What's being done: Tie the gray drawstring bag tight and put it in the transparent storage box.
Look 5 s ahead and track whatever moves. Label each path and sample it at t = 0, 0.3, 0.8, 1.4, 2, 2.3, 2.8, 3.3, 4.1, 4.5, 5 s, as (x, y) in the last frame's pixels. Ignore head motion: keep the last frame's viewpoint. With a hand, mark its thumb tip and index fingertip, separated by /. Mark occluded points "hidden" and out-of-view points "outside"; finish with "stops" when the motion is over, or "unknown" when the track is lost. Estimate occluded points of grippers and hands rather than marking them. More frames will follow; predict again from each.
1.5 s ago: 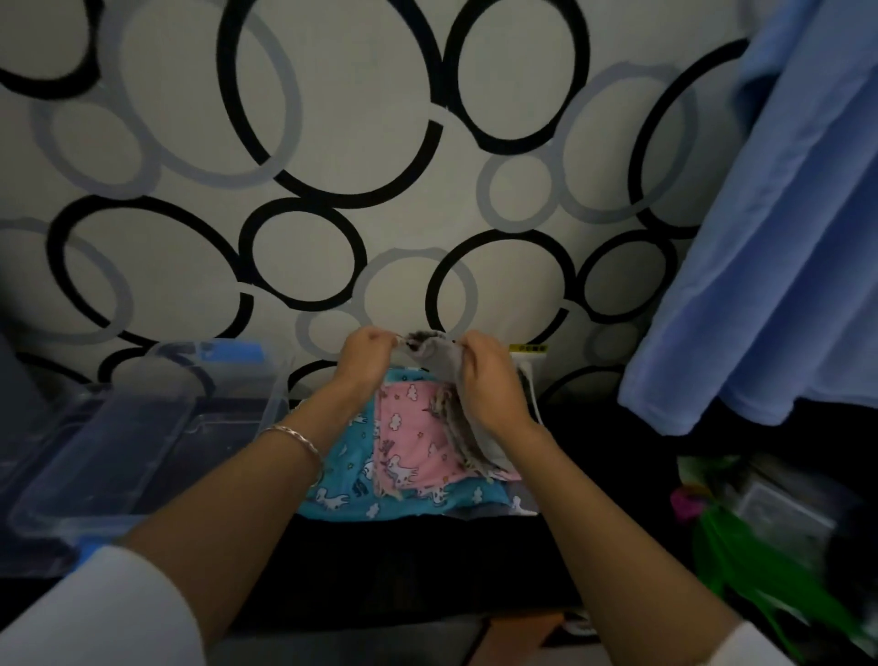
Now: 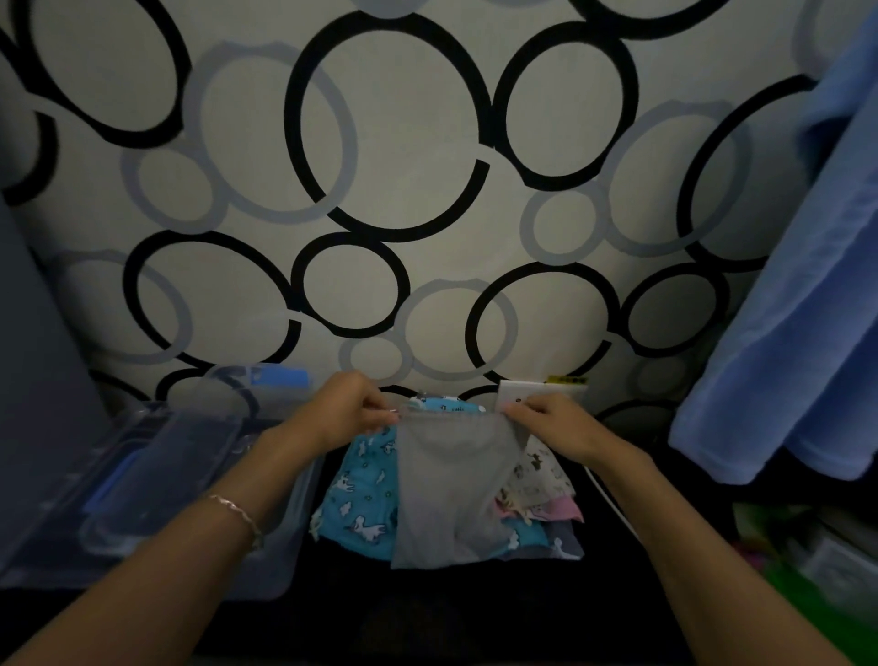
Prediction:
gray drawstring bag: (450, 488) (451, 496) (452, 499) (458, 511) (455, 512) (458, 514) (461, 512) (460, 511) (465, 507) (458, 504) (470, 514)
left hand: (396, 419)/(387, 427) (345, 402)/(330, 428) (373, 377)/(375, 390) (438, 421)/(441, 420) (471, 396)/(454, 371) (477, 424)/(459, 372) (485, 420)/(458, 338) (479, 407)/(479, 353) (440, 392)/(430, 425) (426, 394)/(443, 394) (485, 420)/(477, 417)
right hand: (500, 401)/(519, 436) (547, 418)/(561, 441) (533, 379)/(514, 387) (474, 412)/(474, 402) (464, 417)/(475, 410) (470, 411)/(462, 400) (476, 418)/(477, 388) (495, 421)/(479, 435) (541, 392)/(535, 409) (520, 406)/(519, 419) (495, 412)/(490, 414)

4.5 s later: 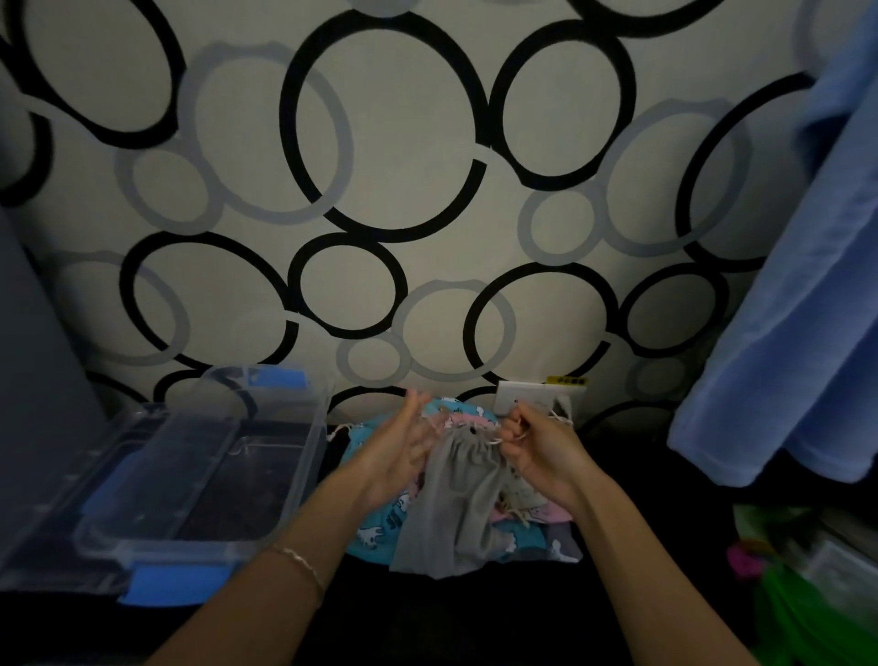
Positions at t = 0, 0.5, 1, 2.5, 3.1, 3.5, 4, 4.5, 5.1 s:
gray drawstring bag: (454, 505) (467, 516) (456, 510) (460, 527) (461, 539) stops
left hand: (422, 395)/(440, 394) (481, 421)/(474, 418) (449, 409)/(444, 402) (450, 437)/(458, 450) (471, 455)/(472, 456) (474, 462)/(457, 438) (477, 441)/(470, 460) (458, 438)/(456, 458) (450, 440)/(448, 460)
right hand: (517, 406)/(516, 419) (492, 412)/(487, 415) (519, 414)/(517, 411) (476, 429)/(474, 432) (468, 457)/(475, 445) (468, 463)/(447, 451) (478, 449)/(464, 446) (464, 451)/(462, 450) (457, 443)/(454, 456)

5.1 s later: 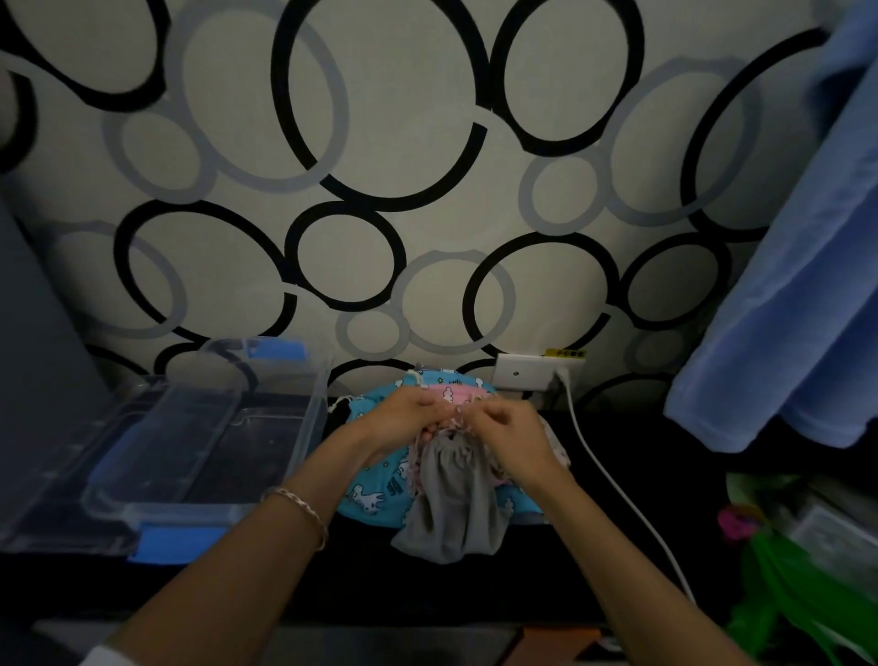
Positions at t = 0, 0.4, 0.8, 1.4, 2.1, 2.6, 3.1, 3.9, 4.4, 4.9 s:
gray drawstring bag: (454, 501) (454, 502) (456, 517) (455, 511) (452, 516) (451, 514) (454, 517) (456, 521) (454, 517) (453, 514)
left hand: (449, 410)/(447, 429) (432, 418)/(439, 415) (426, 419)/(424, 430) (437, 405)/(441, 417) (452, 405)/(458, 404) (453, 419)/(462, 427) (456, 438)/(454, 454) (463, 445)/(460, 453) (453, 437)/(457, 444) (456, 430)/(461, 432)
right hand: (456, 411)/(453, 424) (479, 432)/(478, 439) (484, 427)/(488, 472) (449, 427)/(440, 436) (448, 430)/(441, 439) (451, 431)/(443, 437) (459, 435)/(471, 427) (466, 450)/(474, 430) (461, 432)/(455, 440) (458, 440)/(456, 442)

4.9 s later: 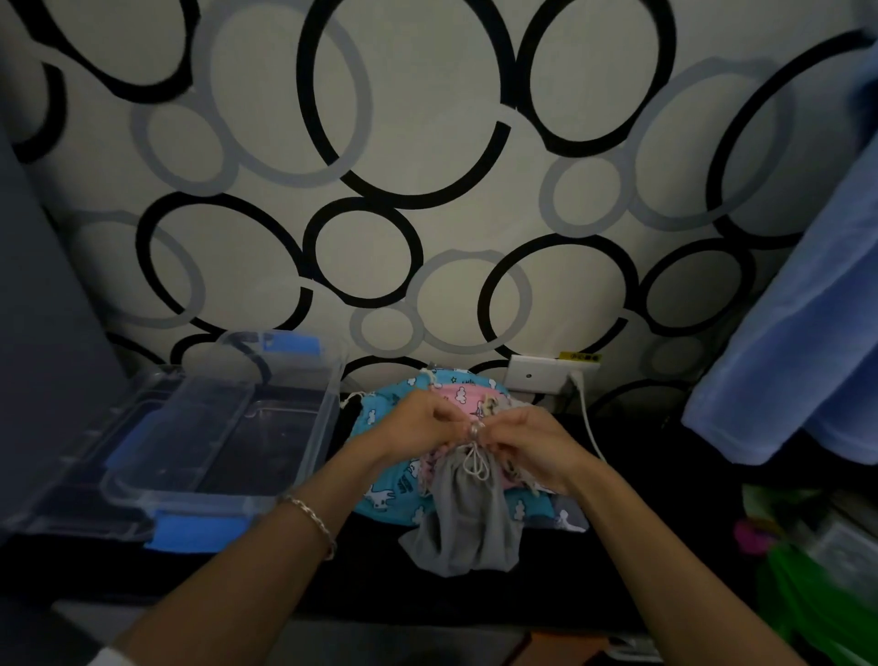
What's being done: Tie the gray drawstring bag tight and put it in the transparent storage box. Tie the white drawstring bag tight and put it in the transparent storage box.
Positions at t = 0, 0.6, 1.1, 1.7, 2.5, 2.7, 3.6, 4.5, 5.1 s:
gray drawstring bag: (465, 515) (469, 512) (472, 509) (474, 527) (330, 361) (245, 314) (249, 448) (264, 439) (263, 452)
white patterned drawstring bag: (510, 409) (510, 409) (510, 409) (510, 409) (510, 409) (510, 409) (510, 409) (510, 409) (530, 433)
left hand: (471, 431)/(476, 434) (463, 423)/(465, 432) (423, 423)/(423, 428) (484, 490)/(480, 470) (291, 340)/(290, 349) (234, 272)/(234, 277) (247, 484)/(243, 476) (305, 488)/(315, 472) (452, 425)/(470, 419)
right hand: (473, 441)/(470, 443) (462, 422)/(464, 420) (513, 437)/(512, 445) (496, 431)/(498, 441) (350, 300)/(340, 316) (300, 255)/(286, 270) (262, 459)/(268, 450) (314, 403)/(305, 391) (496, 473)/(520, 463)

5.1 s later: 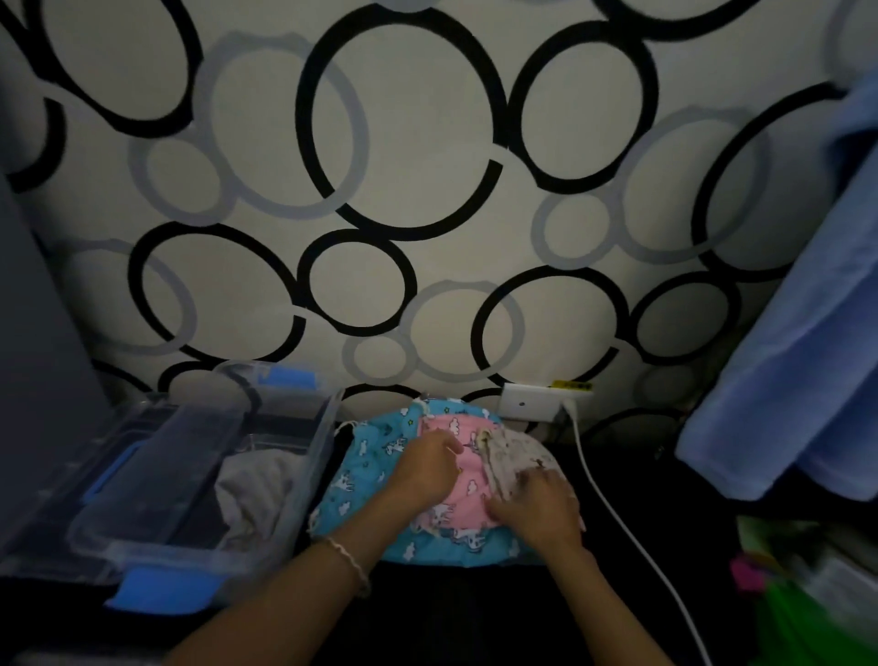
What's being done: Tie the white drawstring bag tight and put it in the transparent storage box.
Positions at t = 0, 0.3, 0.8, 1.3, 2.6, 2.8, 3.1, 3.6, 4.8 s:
white patterned drawstring bag: (524, 467) (525, 434) (478, 486) (453, 488) (435, 504) (438, 509) (429, 522) (412, 512) (433, 514)
left hand: (445, 458)/(463, 452) (471, 422)/(463, 398) (468, 474)/(464, 432) (410, 401)/(436, 415) (483, 393)/(485, 412) (440, 375)/(451, 392) (445, 357)/(459, 384) (464, 397)/(463, 447) (459, 426)/(455, 444)
right hand: (489, 507)/(514, 496) (556, 430)/(546, 434) (511, 416)/(496, 435) (509, 430)/(480, 429) (474, 431)/(462, 405) (459, 425)/(449, 437) (439, 440)/(441, 437) (451, 416)/(447, 449) (460, 438)/(454, 428)

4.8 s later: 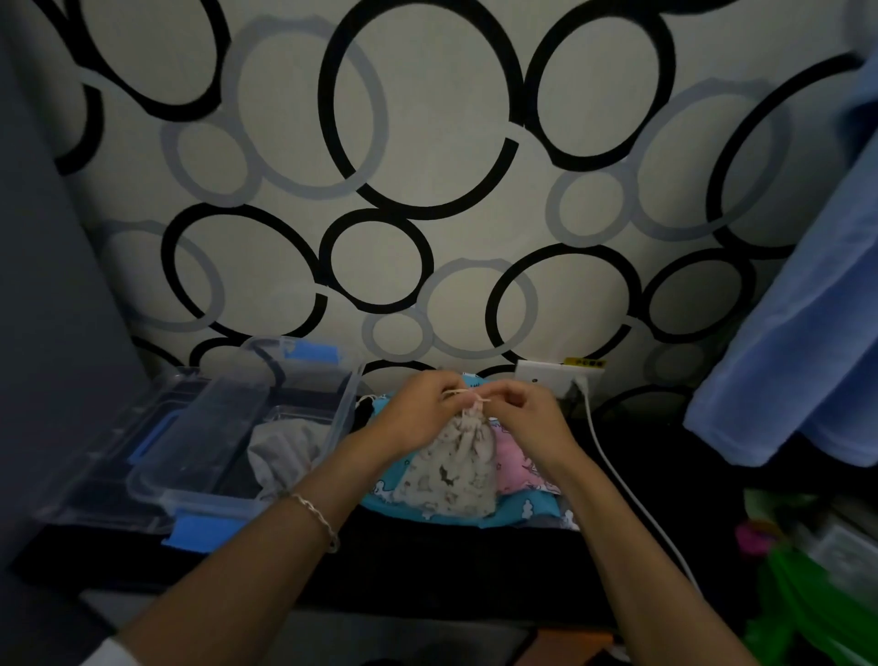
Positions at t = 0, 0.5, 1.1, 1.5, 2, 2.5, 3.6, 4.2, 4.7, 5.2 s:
left hand: (476, 394)/(471, 410) (477, 393)/(469, 419) (465, 388)/(473, 410) (472, 387)/(479, 409) (468, 393)/(453, 422) (455, 393)/(459, 415) (470, 413)/(445, 374) (477, 411)/(477, 392) (485, 418)/(459, 372) (457, 430)/(471, 428)
right hand: (476, 405)/(471, 396) (473, 397)/(478, 380) (499, 375)/(490, 390) (491, 385)/(482, 375) (512, 369)/(496, 380) (526, 394)/(536, 411) (486, 410)/(469, 406) (471, 413)/(467, 419) (476, 416)/(473, 424) (483, 427)/(479, 430)

